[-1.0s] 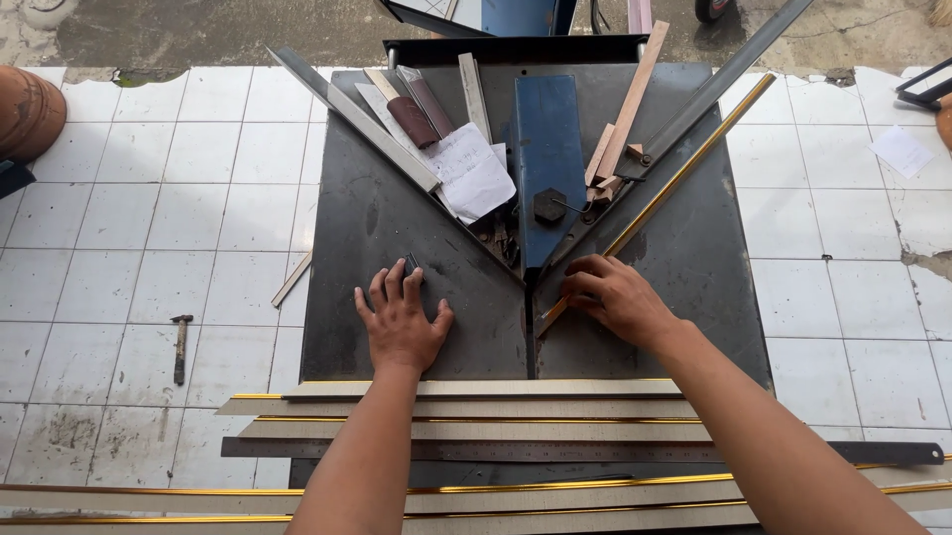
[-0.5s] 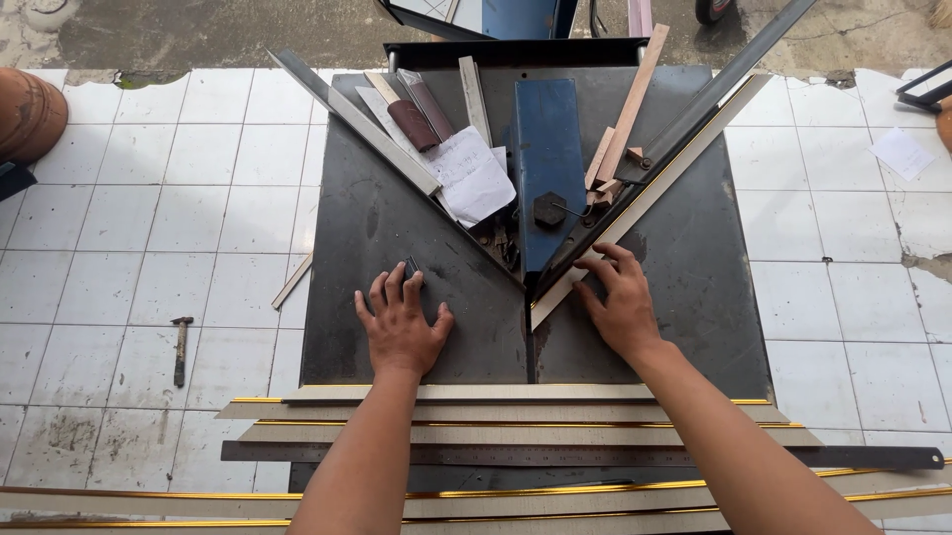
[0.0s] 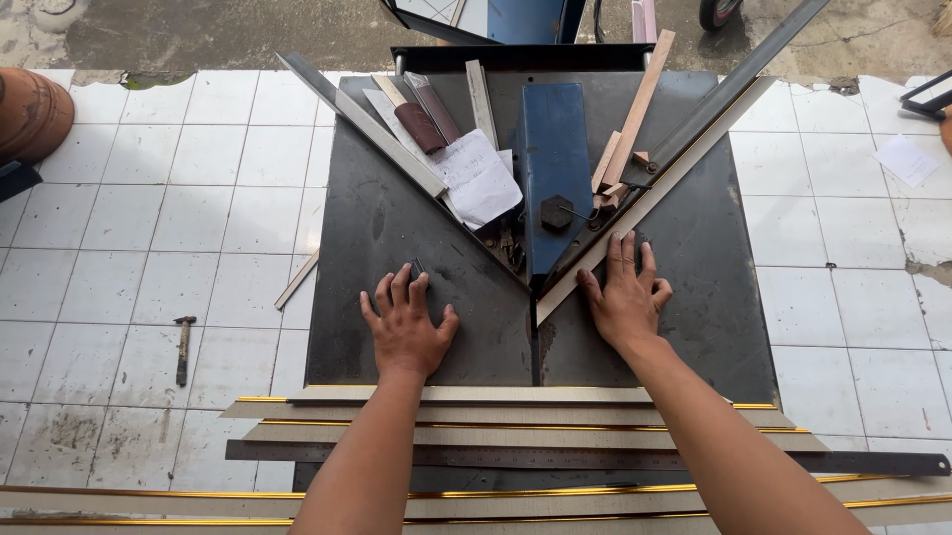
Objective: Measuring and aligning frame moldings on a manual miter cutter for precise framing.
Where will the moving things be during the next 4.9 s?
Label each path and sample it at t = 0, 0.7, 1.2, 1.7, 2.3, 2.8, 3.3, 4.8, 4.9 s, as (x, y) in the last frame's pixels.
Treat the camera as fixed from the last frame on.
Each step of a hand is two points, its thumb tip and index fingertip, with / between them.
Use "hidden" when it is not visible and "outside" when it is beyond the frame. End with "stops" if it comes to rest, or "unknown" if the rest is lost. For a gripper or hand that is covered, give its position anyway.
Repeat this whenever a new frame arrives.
cream frame molding with gold trim: (654, 198) (653, 200) (650, 176) (654, 196) (646, 163) (654, 188) (653, 200) (654, 188) (654, 189)
left hand: (446, 310)/(428, 282) (447, 313)/(427, 284) (449, 285)/(427, 255) (448, 309)/(428, 281) (448, 275)/(425, 247) (447, 302)/(427, 273) stops
right hand: (583, 268)/(611, 237) (579, 275)/(612, 238) (577, 248)/(611, 214) (579, 272)/(612, 237) (577, 237)/(607, 204) (579, 265)/(613, 231) (570, 291)/(575, 265) (585, 257)/(614, 226) (586, 257)/(615, 226)

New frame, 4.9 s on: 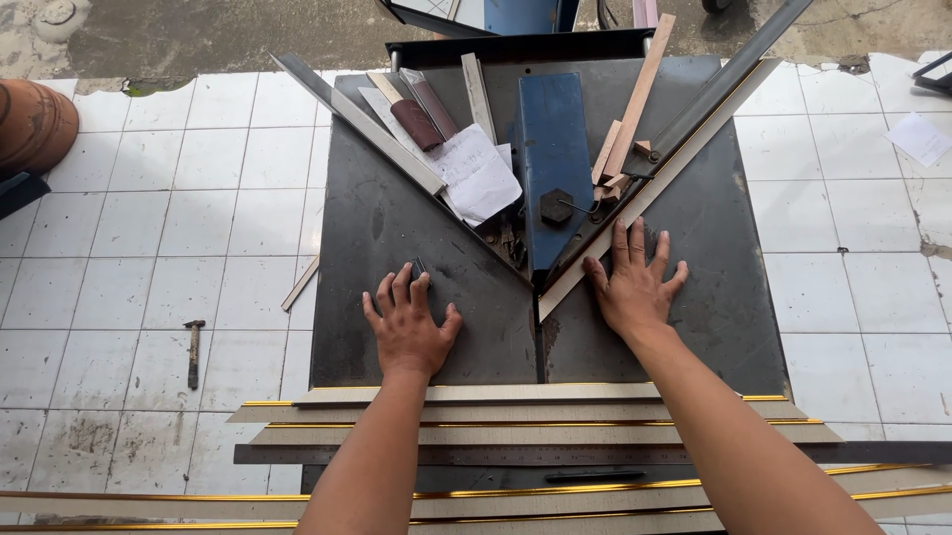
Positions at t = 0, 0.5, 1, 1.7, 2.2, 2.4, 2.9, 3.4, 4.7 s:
cream frame molding with gold trim: (657, 186) (657, 188) (653, 165) (657, 185) (654, 187) (655, 193) (652, 195) hidden (654, 184)
left hand: (448, 311)/(427, 282) (449, 310)/(428, 284) (450, 286)/(428, 258) (448, 308)/(427, 282) (450, 309)/(428, 283) (452, 310)/(430, 283) (450, 312)/(428, 287) (447, 310)/(429, 285) (447, 304)/(426, 279)
right hand: (589, 257)/(618, 224) (589, 260)/(617, 226) (587, 233)/(614, 201) (588, 256)/(619, 223) stops

